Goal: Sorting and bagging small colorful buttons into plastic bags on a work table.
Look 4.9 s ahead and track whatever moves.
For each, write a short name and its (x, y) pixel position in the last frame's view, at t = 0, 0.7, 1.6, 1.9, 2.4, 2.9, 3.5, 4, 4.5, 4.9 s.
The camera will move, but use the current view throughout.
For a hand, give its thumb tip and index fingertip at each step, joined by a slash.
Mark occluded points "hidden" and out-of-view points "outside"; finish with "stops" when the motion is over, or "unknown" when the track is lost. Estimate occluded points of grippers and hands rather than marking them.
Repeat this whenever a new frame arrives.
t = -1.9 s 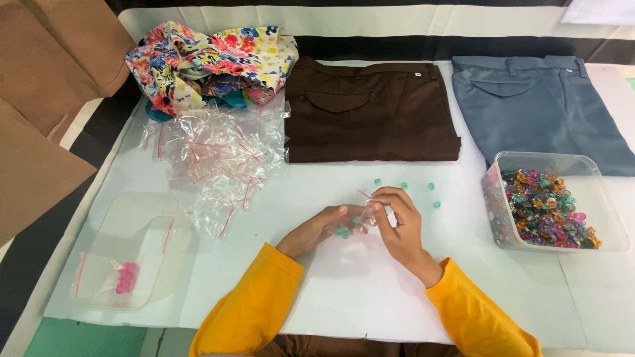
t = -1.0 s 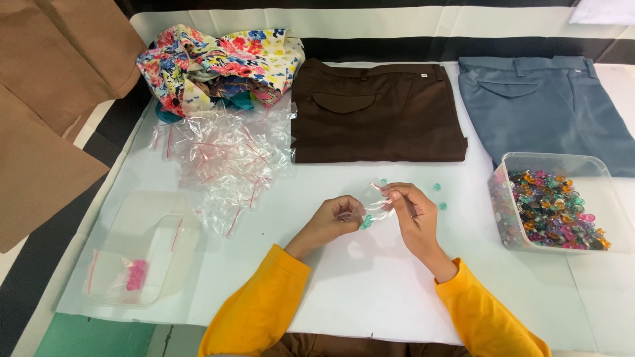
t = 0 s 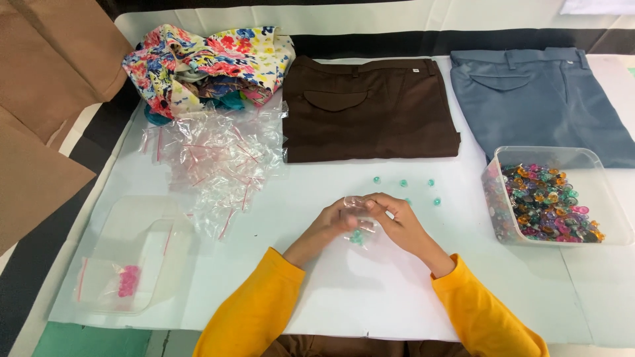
small clear zip bag with teal buttons: (357, 223) (354, 232) (334, 221) (334, 223) (337, 227) (341, 238) (339, 234) (343, 237) (353, 210) (376, 214)
left hand: (362, 221)/(370, 205) (352, 214)/(378, 218) (327, 197)/(357, 195) (328, 197)/(360, 198) (328, 198)/(367, 209) (346, 217)/(372, 232) (335, 206)/(371, 220) (348, 212)/(368, 225) (344, 178)/(378, 188) (377, 185)/(409, 200)
right hand: (369, 203)/(361, 211) (365, 212)/(365, 235) (379, 204)/(367, 190) (377, 200)/(363, 183) (391, 187)/(389, 175) (358, 220)/(352, 211) (384, 205)/(385, 196) (359, 224)/(351, 213) (398, 201)/(388, 182) (434, 199)/(427, 189)

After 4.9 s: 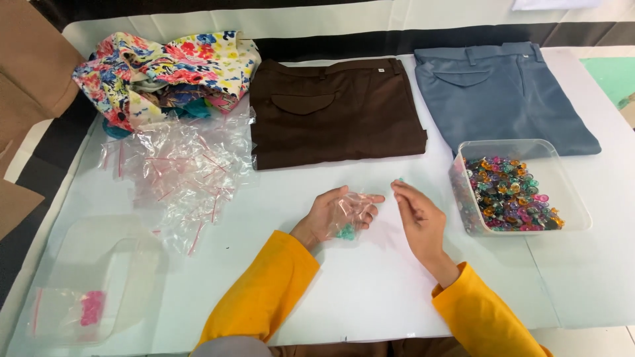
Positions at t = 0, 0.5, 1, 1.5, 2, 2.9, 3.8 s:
small clear zip bag with teal buttons: (348, 215) (355, 232) (357, 229) (330, 206) (340, 217) (347, 230) (367, 207)
left hand: (347, 186)/(379, 198) (365, 207)/(382, 222) (356, 204)/(385, 219) (311, 175)/(355, 179) (333, 189)/(371, 199) (356, 210)/(375, 228) (363, 211)/(369, 204)
right hand: (402, 196)/(394, 188) (371, 214)/(367, 209) (378, 221)/(367, 207) (393, 199)/(384, 179) (387, 202)/(381, 192) (363, 215)/(361, 213) (385, 202)/(398, 174)

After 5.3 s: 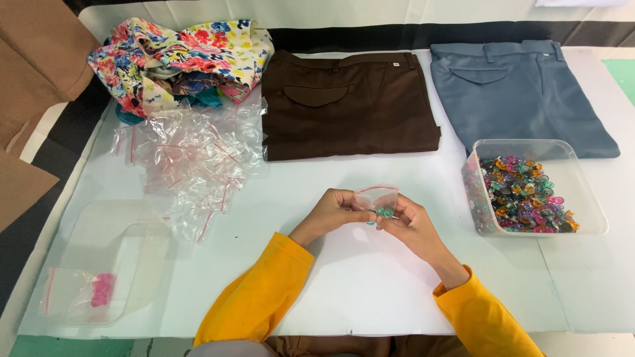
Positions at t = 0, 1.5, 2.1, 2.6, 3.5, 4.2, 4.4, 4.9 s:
small clear zip bag with teal buttons: (377, 204) (391, 198) (397, 195) (391, 197) (377, 204) (379, 204) (373, 209) (378, 210)
left hand: (379, 218)/(367, 216) (376, 210)/(376, 208) (378, 210)/(378, 203) (378, 214)/(377, 200) (382, 218)/(379, 213) (382, 213)/(385, 211) (380, 213)/(385, 210) (379, 215)/(380, 210)
right hand: (376, 219)/(375, 209) (384, 212)/(383, 199) (387, 207)/(387, 197) (393, 202)/(388, 199) (386, 208)/(387, 206) (388, 206)/(390, 201) (384, 210)/(385, 206) (383, 210)/(380, 207)

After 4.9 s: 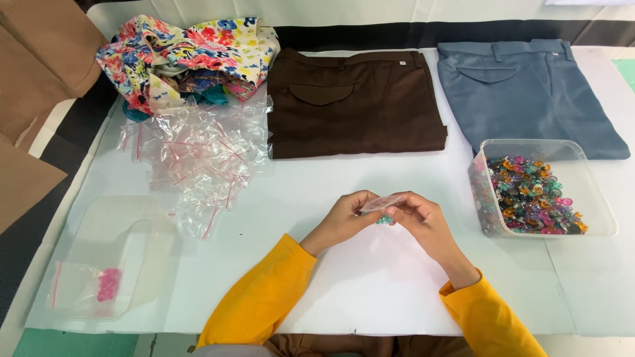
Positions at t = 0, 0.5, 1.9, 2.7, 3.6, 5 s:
small clear zip bag with teal buttons: (382, 209) (384, 203) (392, 204) (369, 218) (360, 229) (366, 236)
left hand: (383, 214)/(384, 210) (388, 222)/(384, 212) (384, 212)/(384, 209) (358, 204)/(360, 197) (353, 205)/(352, 209) (364, 216)/(362, 219)
right hand: (388, 209)/(384, 207) (394, 209)/(391, 207) (391, 209)/(388, 197) (372, 217)/(369, 216) (373, 206)/(370, 215) (370, 215)/(367, 214)

